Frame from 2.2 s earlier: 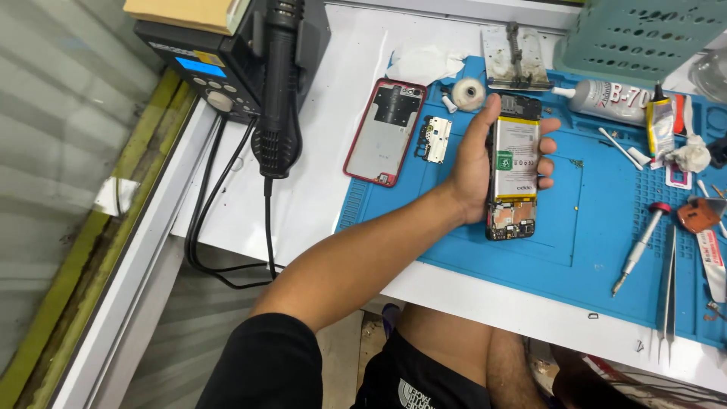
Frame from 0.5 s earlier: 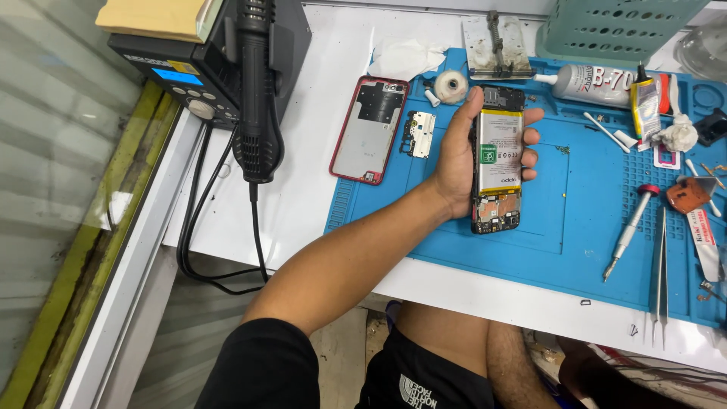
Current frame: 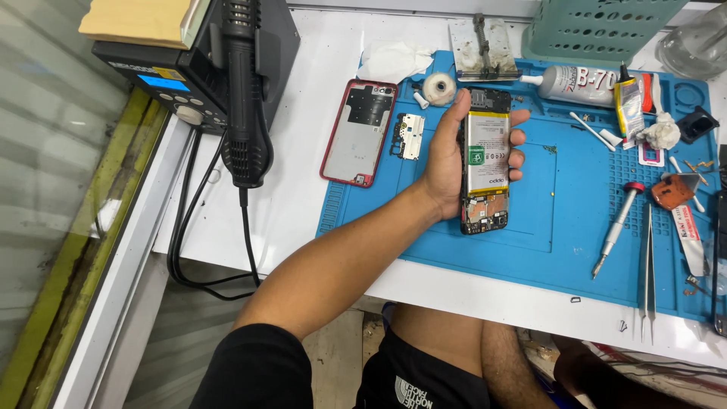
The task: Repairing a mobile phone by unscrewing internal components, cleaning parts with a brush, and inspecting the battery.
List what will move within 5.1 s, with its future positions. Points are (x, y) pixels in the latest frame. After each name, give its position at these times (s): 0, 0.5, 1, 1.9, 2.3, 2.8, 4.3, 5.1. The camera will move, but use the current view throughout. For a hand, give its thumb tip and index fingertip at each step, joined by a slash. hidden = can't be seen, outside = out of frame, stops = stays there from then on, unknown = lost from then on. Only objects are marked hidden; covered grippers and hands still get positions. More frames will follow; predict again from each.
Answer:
opened phone with exposed battery: (486, 160) (488, 161) (480, 157) (505, 235) (506, 241) (497, 244) (510, 245) (563, 190)
orange toothbrush: hidden hidden outside outside (723, 302) (540, 162) outside outside
left hand: (463, 93)/(530, 112) (463, 97)/(533, 118) (454, 93)/(529, 113) (555, 280)/(551, 205) (558, 288)/(554, 211) (561, 287)/(553, 215) (562, 292)/(549, 220) (596, 244)/(566, 130)

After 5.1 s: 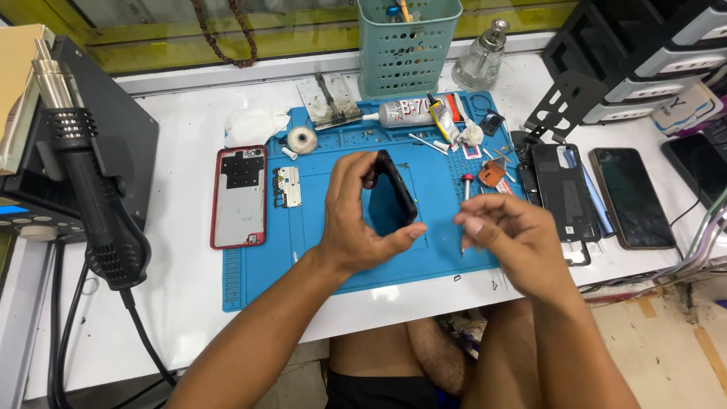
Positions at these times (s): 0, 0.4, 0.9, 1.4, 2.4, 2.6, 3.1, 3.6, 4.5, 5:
opened phone with exposed battery: (392, 195) (432, 233) (446, 247) (418, 248) (368, 240) (367, 240) (369, 240) (372, 240) stops
silver motherboard cover plate: (286, 186) (286, 186) (286, 186) (288, 186) (290, 186) (291, 188) (325, 203) (332, 233) (343, 241) (344, 240)
left hand: (424, 227)/(380, 152) (455, 284)/(478, 253) (466, 294)/(501, 277) (360, 158)/(365, 128) (289, 208)/(288, 177) (289, 210)/(289, 177) (333, 221)/(327, 187) (330, 255)/(342, 209) (348, 266)/(351, 225) (346, 268)/(348, 214)
right hand: (467, 224)/(463, 205) (483, 227)/(432, 238) (462, 238)/(428, 253) (423, 271)/(413, 220) (384, 269)/(362, 219) (379, 269)/(366, 216) (382, 269)/(364, 220) (360, 267)/(349, 224) (364, 264)/(362, 221) (365, 264)/(364, 214)

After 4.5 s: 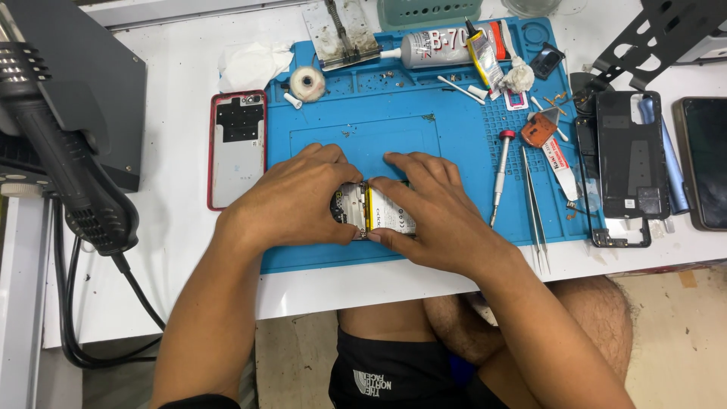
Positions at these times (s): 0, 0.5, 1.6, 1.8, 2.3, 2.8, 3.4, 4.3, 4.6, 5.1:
left hand: (356, 238)/(361, 190) (354, 240)/(358, 177) (353, 241)/(350, 192) (352, 245)/(350, 186) (348, 237)/(348, 191) (347, 234)/(348, 186) (343, 222)/(342, 203) (329, 203)/(345, 162) (334, 201)/(337, 183) (334, 200)/(332, 187)
right hand: (373, 236)/(373, 186) (374, 237)/(375, 179) (376, 236)/(375, 183) (376, 236)/(373, 182) (371, 237)/(368, 185) (374, 236)/(371, 184) (372, 240)/(376, 181) (380, 251)/(385, 179) stops

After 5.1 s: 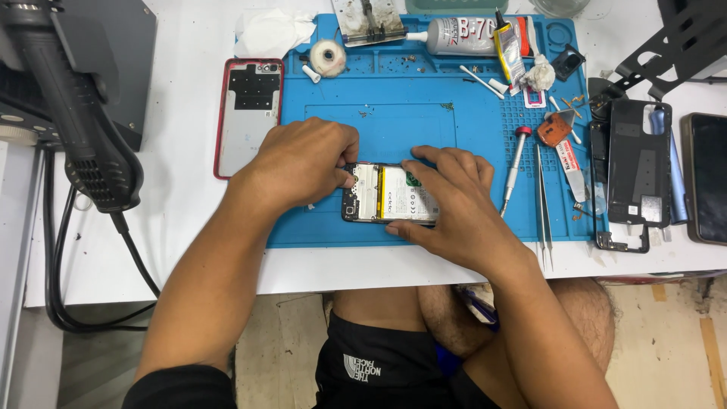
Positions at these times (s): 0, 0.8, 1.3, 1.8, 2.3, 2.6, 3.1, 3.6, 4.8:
opened phone with exposed battery: (400, 193) (411, 193) (426, 197) (419, 200) stops
silver motherboard cover plate: (362, 191) (374, 194) (389, 201) (378, 207) stops
silver screwdriver with red cap: (513, 170) (513, 170) (518, 150) (543, 138) (425, 106) (413, 100) (410, 107) (411, 113) (453, 110)
left hand: (347, 181)/(346, 167) (369, 234)/(367, 171) (373, 237)/(377, 177) (367, 168)/(347, 151) (341, 136)/(330, 137) (340, 135)/(329, 136) (341, 135)/(330, 138) (339, 134)/(328, 137) (398, 121)/(401, 119)
right hand: (391, 232)/(402, 165) (418, 209)/(432, 159) (511, 168)/(523, 135) (536, 150)/(585, 96) (451, 105)/(468, 103) (435, 102)/(448, 102) (430, 113)/(439, 111) (429, 119)/(437, 119) (478, 94)/(480, 87)

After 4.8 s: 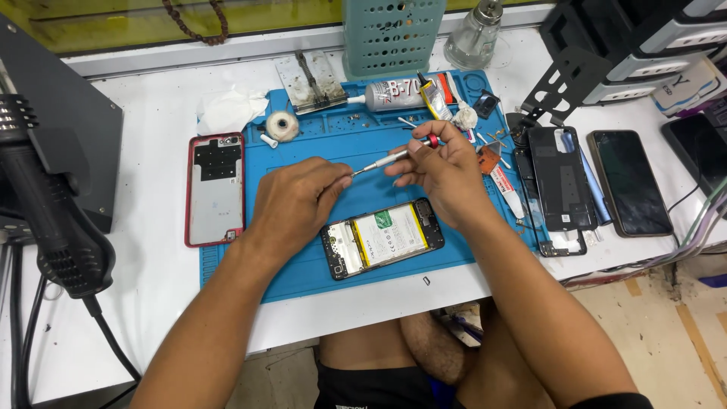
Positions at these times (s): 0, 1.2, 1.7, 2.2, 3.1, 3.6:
opened phone with exposed battery: (382, 239) (382, 239) (382, 239) (389, 232) (404, 224) (404, 224)
silver screwdriver with red cap: (395, 157) (438, 195) (443, 194) (525, 176) (458, 188) (452, 189)
left hand: (348, 174)/(351, 171) (392, 220)/(390, 200) (387, 212)/(393, 197) (386, 266)/(383, 204) (396, 210)/(396, 202) (395, 207)/(397, 204)
right hand: (414, 141)/(415, 135) (448, 187)/(470, 168) (455, 186)/(476, 170) (542, 168)/(574, 163) (467, 179)/(497, 153) (458, 178)/(486, 152)

